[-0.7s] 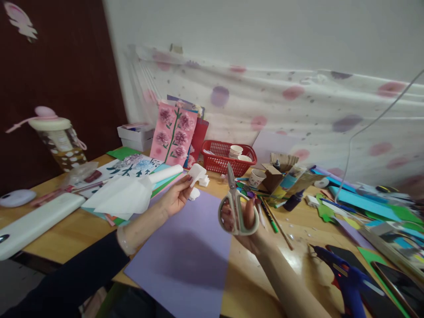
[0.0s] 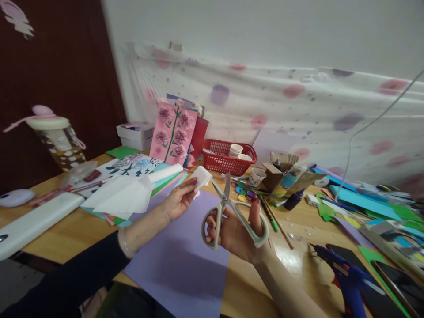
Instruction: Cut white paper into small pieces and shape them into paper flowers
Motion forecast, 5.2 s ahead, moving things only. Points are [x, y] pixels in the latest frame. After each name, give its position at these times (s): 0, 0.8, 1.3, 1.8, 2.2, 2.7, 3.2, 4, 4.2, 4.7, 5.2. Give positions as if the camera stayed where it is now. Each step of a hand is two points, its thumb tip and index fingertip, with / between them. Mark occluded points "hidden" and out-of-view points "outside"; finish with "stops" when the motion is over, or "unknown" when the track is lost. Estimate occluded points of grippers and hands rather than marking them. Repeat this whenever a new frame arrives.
grey-handled scissors: [227, 208] [228, 209] [227, 211] [227, 210] [229, 210] [229, 210] [232, 204] [200, 241] stops
folded white paper piece: [201, 178] [207, 183] [207, 182] [208, 185] [212, 189] [214, 193] [211, 187] [209, 193] [212, 205] [215, 204] [212, 206]
left hand: [195, 186]/[195, 179] [205, 193]/[202, 186] [203, 192]/[201, 184] [204, 193]/[202, 185] [208, 199]/[206, 191] [209, 203]/[208, 194] [205, 196]/[204, 186] [204, 196]/[208, 187] [210, 207]/[214, 199] [208, 204]/[209, 183] [203, 200]/[208, 184]
right hand: [256, 199]/[222, 215] [247, 204]/[223, 215] [236, 202]/[220, 219] [237, 203]/[221, 217] [241, 201]/[221, 215] [242, 200]/[222, 217] [231, 198]/[226, 215] [219, 210]/[211, 224] [226, 200]/[211, 207] [220, 208]/[215, 202] [223, 211]/[217, 212]

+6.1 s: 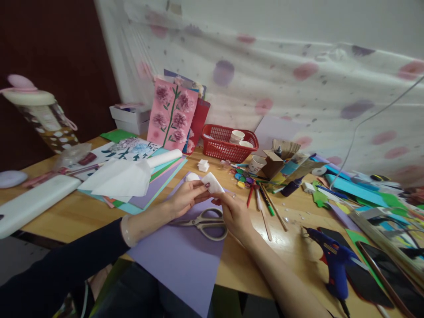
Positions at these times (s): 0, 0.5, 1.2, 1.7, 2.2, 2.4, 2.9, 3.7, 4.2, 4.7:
grey-handled scissors: [200, 223] [200, 223] [200, 223] [200, 223] [199, 223] [208, 211] [228, 198] [225, 201] [225, 200] [228, 197]
folded white paper piece: [213, 185] [212, 186] [214, 189] [208, 177] [193, 164] [186, 157] [191, 164] stops
left hand: [210, 188]/[213, 185] [211, 188]/[212, 185] [209, 187]/[210, 187] [204, 181]/[204, 179] [189, 168]/[190, 165] [183, 162]/[182, 160] [185, 172]/[186, 167] stops
right hand: [221, 200]/[209, 197] [219, 204]/[207, 203] [210, 197]/[211, 205] [210, 200]/[209, 208] [214, 231]/[208, 223] [219, 222]/[216, 216] [240, 190]/[220, 211] [233, 192]/[214, 211] [234, 190]/[216, 211] [238, 186]/[222, 205]

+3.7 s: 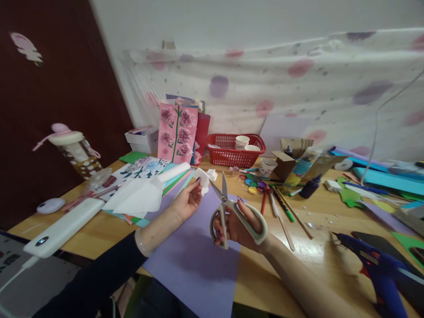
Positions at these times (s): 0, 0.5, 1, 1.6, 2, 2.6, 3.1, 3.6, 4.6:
grey-handled scissors: [229, 210] [230, 209] [232, 206] [254, 192] [253, 193] [257, 190] [273, 187] [275, 188] [280, 190]
folded white paper piece: [201, 178] [200, 177] [200, 177] [229, 223] [231, 225] [201, 185] [188, 179] [204, 194] [214, 192]
left hand: [197, 184]/[197, 180] [195, 182]/[196, 179] [195, 182]/[196, 180] [226, 220]/[228, 218] [229, 222]/[232, 221] [203, 189]/[202, 187] [196, 185]/[189, 182] [213, 192]/[211, 205] [215, 193]/[211, 195]
right hand: [237, 200]/[221, 221] [239, 198]/[224, 221] [242, 193]/[228, 215] [262, 184]/[245, 194] [261, 187]/[242, 198] [271, 178]/[249, 191] [258, 183]/[262, 183] unknown

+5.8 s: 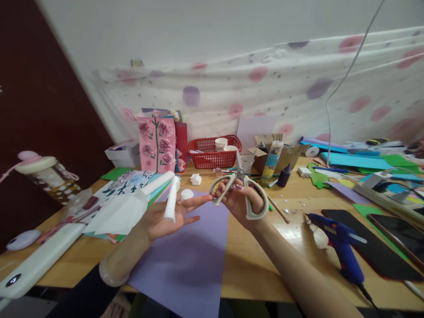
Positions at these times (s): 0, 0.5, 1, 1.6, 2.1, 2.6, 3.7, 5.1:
grey-handled scissors: [239, 181] [235, 182] [219, 192] [225, 183] [231, 182] [205, 215] [207, 211] [208, 209]
folded white paper piece: [172, 199] [182, 188] [168, 182] [197, 214] [182, 187] [183, 184] [187, 186] [187, 188]
left hand: [176, 195]/[178, 201] [179, 190]/[185, 187] [170, 186]/[175, 188] [191, 215]/[189, 212] [182, 191]/[183, 188] [181, 189]/[180, 191] [183, 191]/[182, 189] [183, 192]/[184, 190]
right hand: [236, 187]/[233, 186] [238, 180]/[227, 185] [224, 197]/[209, 196] [217, 192]/[223, 186] [221, 190]/[221, 187] [212, 203]/[197, 233] [214, 195]/[196, 225] [210, 198]/[202, 225]

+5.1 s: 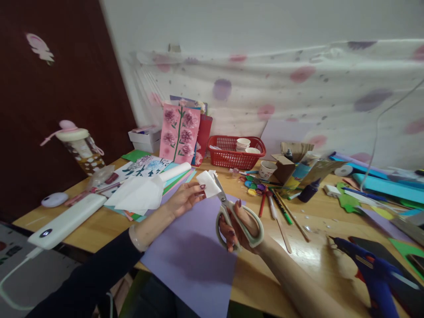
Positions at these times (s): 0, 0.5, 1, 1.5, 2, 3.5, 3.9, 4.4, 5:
grey-handled scissors: [229, 209] [231, 213] [230, 210] [218, 224] stops
folded white paper piece: [209, 184] [213, 192] [212, 189] [205, 183] [222, 201] [224, 199] [220, 200] [218, 198] [217, 201]
left hand: [205, 187]/[205, 185] [210, 195]/[211, 191] [209, 193]/[209, 190] [200, 190]/[198, 185] [216, 209]/[216, 204] [219, 210]/[226, 188] [220, 202]/[224, 187] [211, 200]/[217, 191] [209, 209]/[217, 187]
right hand: [235, 199]/[221, 224] [238, 199]/[222, 224] [231, 200]/[226, 227] [225, 226]/[223, 225] [221, 209]/[221, 205] [225, 205]/[225, 206] [223, 207]/[221, 205] [225, 203]/[225, 200] [223, 207]/[222, 205]

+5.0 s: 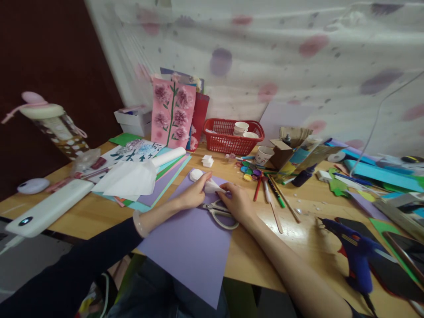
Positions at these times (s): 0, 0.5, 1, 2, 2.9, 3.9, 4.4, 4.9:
folded white paper piece: [213, 186] [217, 187] [216, 191] [222, 187] [221, 187] [219, 181] [222, 182] [220, 186]
left hand: [204, 194]/[214, 172] [210, 187]/[211, 170] [212, 184]/[218, 178] [219, 185]/[223, 184] [215, 187]/[225, 187] [216, 182]/[217, 180] [214, 185]/[224, 176] [216, 186]/[218, 175]

